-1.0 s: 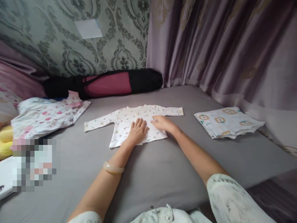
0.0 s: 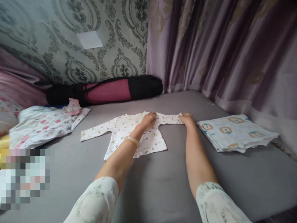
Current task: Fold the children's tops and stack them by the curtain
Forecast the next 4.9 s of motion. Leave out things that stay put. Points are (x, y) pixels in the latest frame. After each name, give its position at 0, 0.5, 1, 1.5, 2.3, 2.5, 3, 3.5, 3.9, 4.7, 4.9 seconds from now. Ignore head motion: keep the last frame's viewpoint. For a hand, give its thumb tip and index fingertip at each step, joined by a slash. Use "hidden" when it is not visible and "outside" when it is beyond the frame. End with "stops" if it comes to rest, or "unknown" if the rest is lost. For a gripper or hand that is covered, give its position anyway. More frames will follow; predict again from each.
left hand: (155, 118)/(158, 117) (161, 121)/(157, 114) (163, 123)/(157, 113) (137, 116)/(138, 117) (140, 121)/(141, 119) (137, 118)/(138, 115) (129, 120)/(130, 114) (126, 124)/(129, 118) (127, 125)/(129, 121) stops
right hand: (180, 117)/(179, 119) (180, 108)/(177, 108) (165, 105)/(164, 106) (152, 110)/(151, 109) (162, 107)/(161, 108) (162, 108)/(160, 108) (155, 113)/(152, 112) (147, 121)/(147, 115) (148, 120)/(150, 114) (143, 119)/(148, 113) (144, 119)/(149, 113)

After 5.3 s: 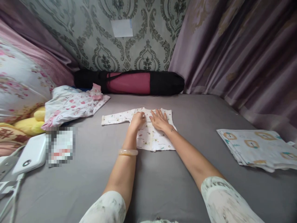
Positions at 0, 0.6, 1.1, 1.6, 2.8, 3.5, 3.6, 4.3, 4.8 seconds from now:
left hand: (143, 118)/(145, 115) (141, 118)/(144, 115) (128, 111)/(130, 111) (128, 112)/(130, 112) (107, 118)/(104, 118) (112, 98)/(109, 99) (113, 97)/(111, 98) (133, 98)/(131, 97) (145, 104)/(146, 103)
right hand: (151, 117)/(152, 111) (144, 117)/(144, 112) (151, 112)/(153, 107) (157, 111)/(161, 107) (133, 116)/(134, 115) (129, 121)/(132, 112) (129, 121)/(132, 112) (142, 106)/(140, 107) (156, 107)/(148, 111)

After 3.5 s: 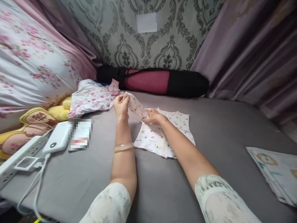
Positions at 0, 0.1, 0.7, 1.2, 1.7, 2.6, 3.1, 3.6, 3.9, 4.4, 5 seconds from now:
left hand: (129, 95)/(126, 96) (130, 95)/(127, 95) (150, 98)/(148, 96) (161, 105)/(162, 104) (149, 119)/(152, 109) (160, 117)/(163, 111) (161, 117)/(159, 113) (164, 118)/(159, 112) (162, 115)/(157, 111) (160, 114)/(154, 110) (159, 115)/(153, 110)
right hand: (142, 121)/(146, 112) (142, 121)/(145, 111) (157, 107)/(155, 108) (172, 109)/(163, 113) (171, 115)/(169, 114) (166, 119)/(166, 111) (163, 121)/(162, 114) (167, 120)/(168, 114) (169, 118)/(171, 113) (173, 118)/(177, 113) (177, 118)/(181, 114)

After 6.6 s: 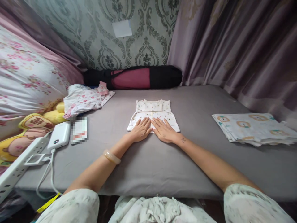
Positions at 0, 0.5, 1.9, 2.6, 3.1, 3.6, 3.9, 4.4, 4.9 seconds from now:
white patterned long-sleeve baby top: (153, 116) (153, 116) (154, 109) (154, 107) stops
left hand: (153, 129)/(152, 120) (137, 132)/(139, 130) (135, 110)/(138, 109) (137, 103)/(139, 103) (136, 102)/(137, 104) (136, 101)/(134, 103) (142, 101)/(141, 100) (152, 106)/(150, 103) (150, 106)/(145, 102)
right hand: (153, 130)/(151, 121) (173, 133)/(170, 131) (173, 110)/(168, 108) (169, 102)/(167, 100) (171, 102)/(171, 100) (172, 101)/(172, 102) (168, 98)/(167, 98) (154, 107)/(152, 102) (154, 106)/(156, 102)

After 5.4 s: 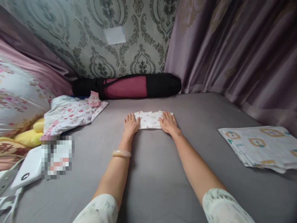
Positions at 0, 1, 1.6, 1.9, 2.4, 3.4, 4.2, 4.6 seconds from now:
left hand: (139, 118)/(133, 114) (141, 117)/(136, 113) (144, 117)/(139, 113) (149, 120)/(146, 115) (150, 120)/(149, 115) (131, 115)/(132, 111) (125, 116)/(127, 112) (124, 116)/(126, 112)

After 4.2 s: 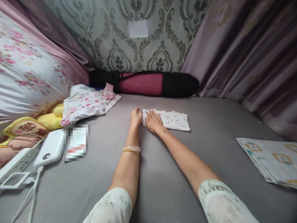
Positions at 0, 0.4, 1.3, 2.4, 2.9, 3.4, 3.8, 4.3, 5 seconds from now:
white patterned long-sleeve baby top: (164, 120) (165, 120) (164, 120) (167, 120) (167, 120) (166, 120) (170, 116) (174, 120) (171, 131)
left hand: (139, 112)/(140, 108) (138, 112)/(139, 108) (142, 111)/(142, 109) (156, 116)/(154, 112) (147, 114)/(150, 111) (148, 113)/(149, 111) (150, 108)/(151, 108) (148, 115)/(150, 113) (142, 131)/(150, 128)
right hand: (146, 118)/(146, 113) (140, 119)/(141, 112) (161, 117)/(161, 112) (176, 118)/(177, 114) (181, 116)/(179, 113) (181, 115)/(180, 113) (187, 111)/(185, 108) (192, 120)/(188, 118) (185, 129)/(182, 129)

